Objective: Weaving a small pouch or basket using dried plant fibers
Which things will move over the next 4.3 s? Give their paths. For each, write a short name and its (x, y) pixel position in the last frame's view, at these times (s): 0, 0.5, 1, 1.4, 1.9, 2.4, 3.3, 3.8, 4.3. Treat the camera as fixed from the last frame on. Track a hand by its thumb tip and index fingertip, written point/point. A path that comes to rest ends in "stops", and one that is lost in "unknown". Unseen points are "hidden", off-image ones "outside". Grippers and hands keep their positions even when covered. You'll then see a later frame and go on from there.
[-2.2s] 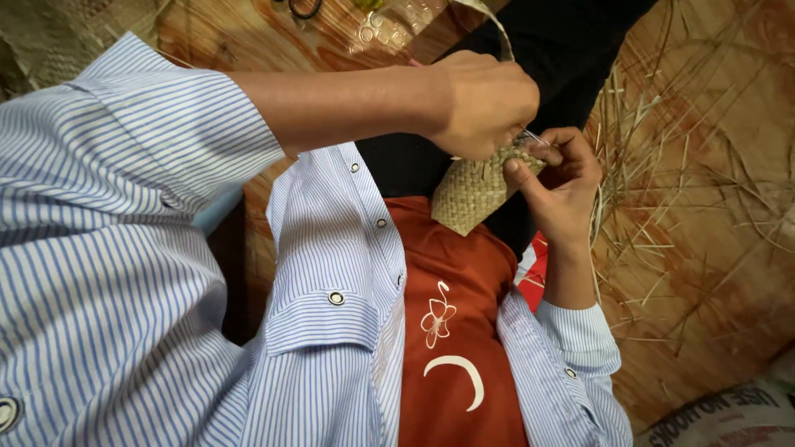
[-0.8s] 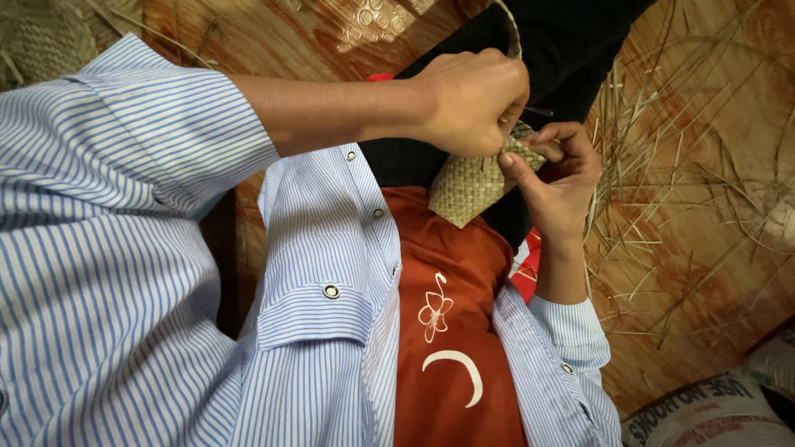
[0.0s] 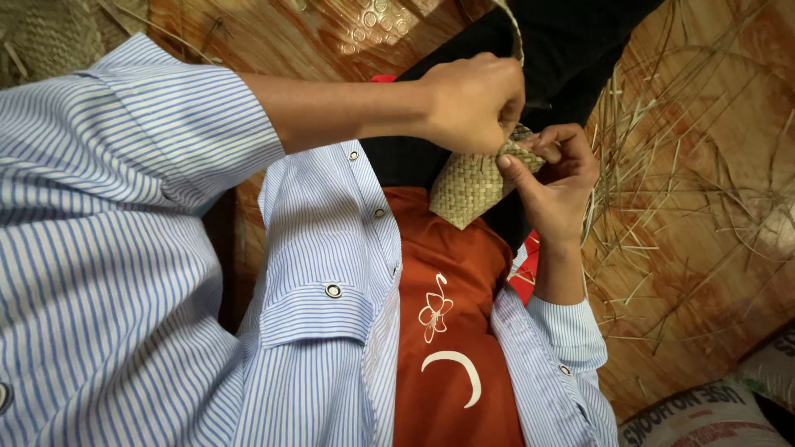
small woven pouch with braided strap: (477, 181) (476, 181) (477, 178) (481, 176) (485, 176) (494, 180) stops
pink-handled needle tool: (460, 92) (461, 86) (457, 85) (456, 81) (448, 96) (466, 110) (462, 127) hidden hidden
left hand: (491, 135)/(496, 144) (488, 119)/(487, 139) (485, 114)/(486, 134) (490, 113)/(480, 118) (502, 117)/(493, 128) (515, 126)/(503, 130) (515, 133)/(515, 124) (518, 131)/(521, 128) (510, 127)/(508, 112)
right hand: (503, 155)/(539, 146) (502, 155)/(537, 148) (501, 151)/(535, 143) (511, 144)/(542, 136) (514, 145)/(548, 131) (522, 147)/(555, 136) (523, 143)/(541, 134) (532, 142)/(544, 131) (525, 140)/(540, 138)

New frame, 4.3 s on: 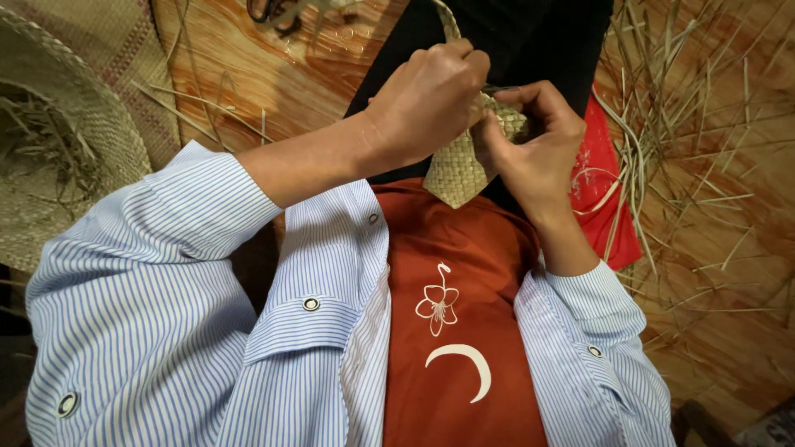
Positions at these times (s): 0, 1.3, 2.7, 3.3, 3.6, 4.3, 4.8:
small woven pouch with braided strap: (468, 158) (470, 164) (443, 169) (441, 166) (440, 168) (446, 169) (450, 169)
pink-handled needle tool: hidden (439, 87) (444, 67) (429, 64) (427, 67) (454, 79) (446, 75)
left hand: (477, 101)/(466, 86) (492, 101)/(512, 92) (468, 123)/(465, 115) (465, 115)/(458, 112) (472, 128)/(453, 118) (477, 118)/(477, 103) (460, 137)/(459, 131)
right hand: (488, 110)/(500, 105) (488, 128)/(505, 116) (463, 157)/(460, 150) (464, 140)/(470, 134) (464, 153)/(474, 140) (468, 154)/(478, 152) (467, 168)/(477, 154)

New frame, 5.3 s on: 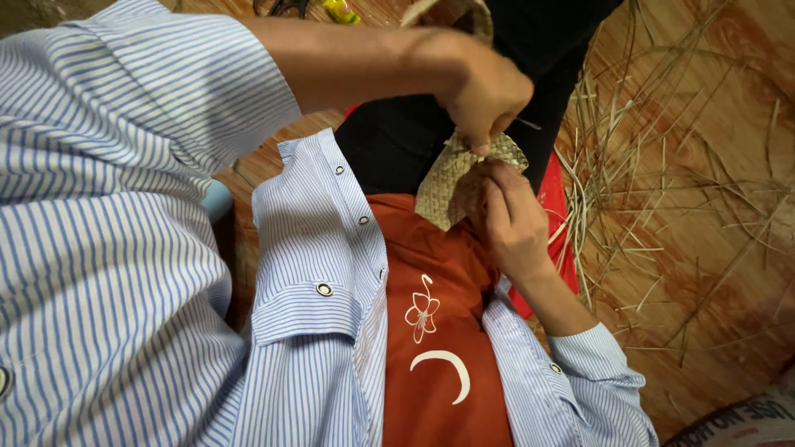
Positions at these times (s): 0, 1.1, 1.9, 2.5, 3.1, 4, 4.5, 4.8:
small woven pouch with braided strap: (455, 181) (464, 178) (479, 165) (472, 171) (473, 171) (491, 159) (520, 144) (529, 153)
pink-handled needle tool: (470, 101) (460, 78) (432, 116) (438, 105) hidden hidden hidden hidden
left hand: (479, 156)/(479, 142) (480, 129)/(474, 125) (481, 129)/(472, 139) (491, 140)/(470, 127) (482, 146)/(481, 124) (530, 88)/(534, 81) (513, 164)/(514, 162) (526, 173)/(528, 170)
right hand: (483, 189)/(489, 176) (502, 185)/(518, 170) (515, 143)/(518, 135) (510, 145)/(513, 143) (504, 143)/(502, 149) (524, 113)/(534, 133) (540, 123)/(541, 138) (551, 133)/(554, 149)

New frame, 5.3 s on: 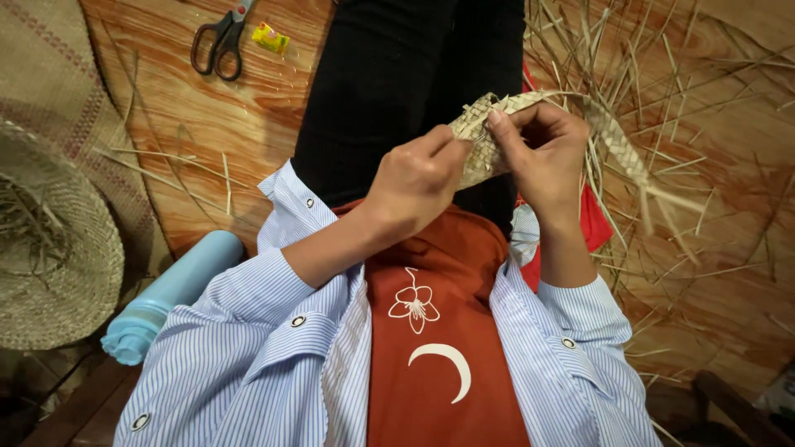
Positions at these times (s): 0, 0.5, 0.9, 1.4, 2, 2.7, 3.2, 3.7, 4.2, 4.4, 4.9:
small woven pouch with braided strap: (478, 143) (471, 137) (470, 141) (470, 146) (469, 144) (468, 141) (466, 143) (462, 144) (468, 142) (471, 146) (469, 156)
left hand: (461, 157)/(463, 157) (461, 152)/(461, 150) (457, 143)/(463, 138) (459, 152)/(466, 150) (458, 155)/(459, 154) (456, 151)/(458, 150) (454, 147)/(457, 144) (447, 155)/(450, 150) (449, 145)/(457, 143) (460, 140)/(467, 137) (455, 149)/(462, 144)
right hand: (478, 113)/(488, 127) (485, 110)/(494, 122) (489, 117)/(498, 132) (487, 122)/(496, 137) (491, 123)/(500, 137) (488, 122)/(497, 137) (483, 125)/(492, 138) (478, 128)/(489, 140) (480, 126)/(493, 138) (488, 124)/(497, 136) (484, 132)/(492, 144)

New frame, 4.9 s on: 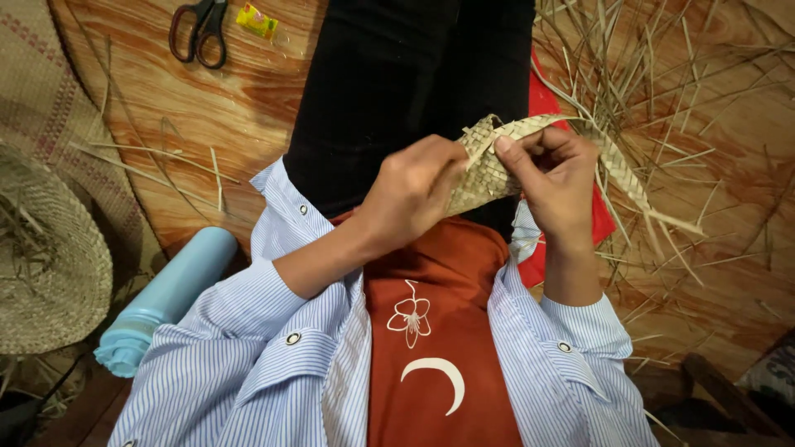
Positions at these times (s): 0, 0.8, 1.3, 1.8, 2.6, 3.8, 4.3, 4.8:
small woven pouch with braided strap: (479, 168) (501, 140) (495, 129) (494, 130) (481, 132) (540, 67) (481, 59) (467, 60)
pink-handled needle tool: hidden (431, 180) (420, 118) (414, 122) (407, 139) (438, 153) (455, 179) (429, 202)
left hand: (466, 163)/(473, 158) (481, 168)/(499, 160) (472, 120)/(495, 111) (477, 119)/(478, 128) (449, 131)/(462, 127) (483, 132)/(490, 125) (494, 135)/(491, 135) (463, 135)/(470, 135)
right hand: (495, 141)/(504, 153) (544, 124)/(550, 140) (525, 96)/(530, 115) (510, 94)/(520, 108) (509, 96)/(518, 112) (619, 96)/(611, 108) (525, 94)/(531, 105) (490, 117)/(493, 135)

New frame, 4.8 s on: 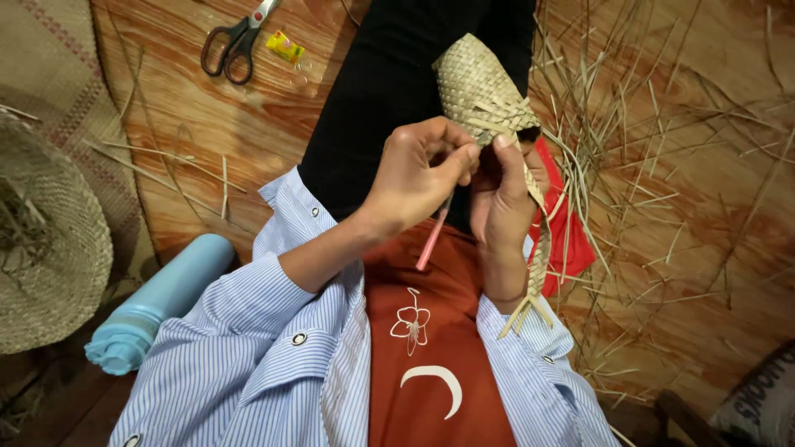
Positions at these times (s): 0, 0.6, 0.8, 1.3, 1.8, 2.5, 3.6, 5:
small woven pouch with braided strap: (482, 92) (509, 76) (528, 66) (536, 57) (541, 52) (550, 49) (532, 56) (553, 70)
pink-handled needle tool: (445, 209) (417, 96) (444, 66) (454, 47) (453, 25) (459, 48) hidden (494, 31)
left hand: (478, 151)/(485, 152) (463, 85)/(487, 79) (493, 66)/(516, 59) (510, 41)/(526, 35) (534, 34)/(525, 36) (533, 39)/(528, 45) (524, 38)/(531, 35) (554, 40)/(553, 27)
right hand: (498, 141)/(500, 156) (545, 87)/(573, 83) (561, 58)/(581, 80) (576, 34)/(589, 59) (578, 27)/(594, 44) (580, 31)/(595, 37) (569, 19)/(590, 33) (563, 37)/(585, 54)

